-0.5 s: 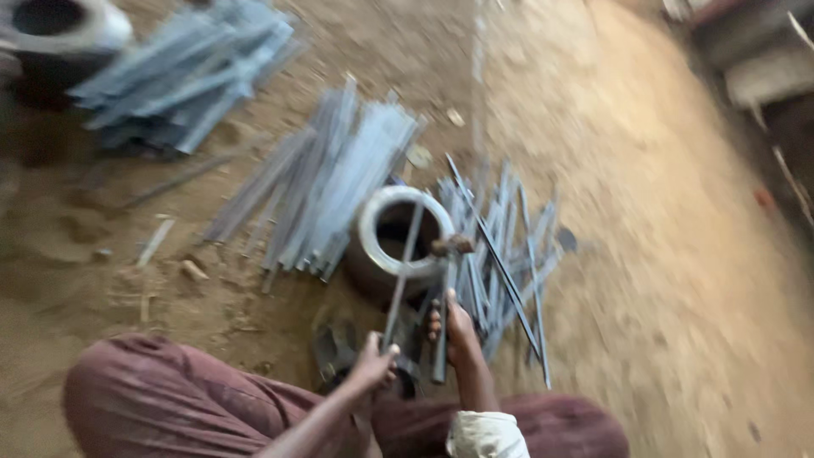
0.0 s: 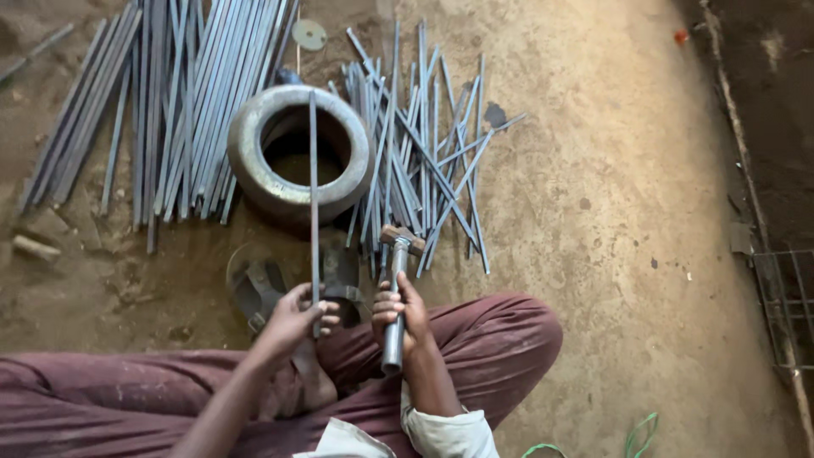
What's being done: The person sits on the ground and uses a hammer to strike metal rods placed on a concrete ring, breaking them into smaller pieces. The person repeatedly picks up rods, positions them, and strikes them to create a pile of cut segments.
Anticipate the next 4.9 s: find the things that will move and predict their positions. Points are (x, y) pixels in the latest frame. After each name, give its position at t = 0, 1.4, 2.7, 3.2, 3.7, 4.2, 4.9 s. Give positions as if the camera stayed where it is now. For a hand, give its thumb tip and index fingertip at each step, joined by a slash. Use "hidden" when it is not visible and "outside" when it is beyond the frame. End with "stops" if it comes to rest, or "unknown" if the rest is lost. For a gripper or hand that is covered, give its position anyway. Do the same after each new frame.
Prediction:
thin square metal rod: (314, 214) (319, 192) (309, 193) (310, 198) (309, 194) (312, 197) (305, 198)
left hand: (325, 302)/(326, 287) (312, 253)/(337, 244) (318, 267)/(332, 249) (325, 279)/(329, 259) (315, 274)/(328, 261) (320, 275)/(329, 262) (312, 295)/(314, 295)

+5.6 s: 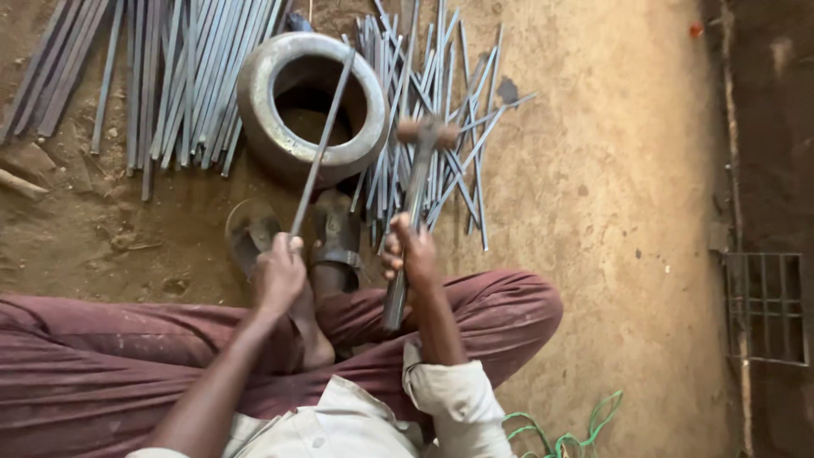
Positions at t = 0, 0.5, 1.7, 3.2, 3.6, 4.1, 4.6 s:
thin square metal rod: (322, 148) (320, 155) (312, 145) (336, 152) (352, 134) (353, 129) (341, 146)
hammer with metal handle: (412, 214) (436, 76) (461, 63) (375, 200) stops
left hand: (298, 238)/(291, 241) (278, 233)/(270, 238) (267, 220)/(258, 221) (328, 204)/(345, 209) (346, 171)/(368, 180) (343, 162)/(367, 168) (334, 204)/(349, 207)
right hand: (404, 214)/(395, 221) (403, 110)/(410, 113) (423, 104)/(431, 106) (362, 212)/(366, 220) (367, 204)/(365, 219) stops

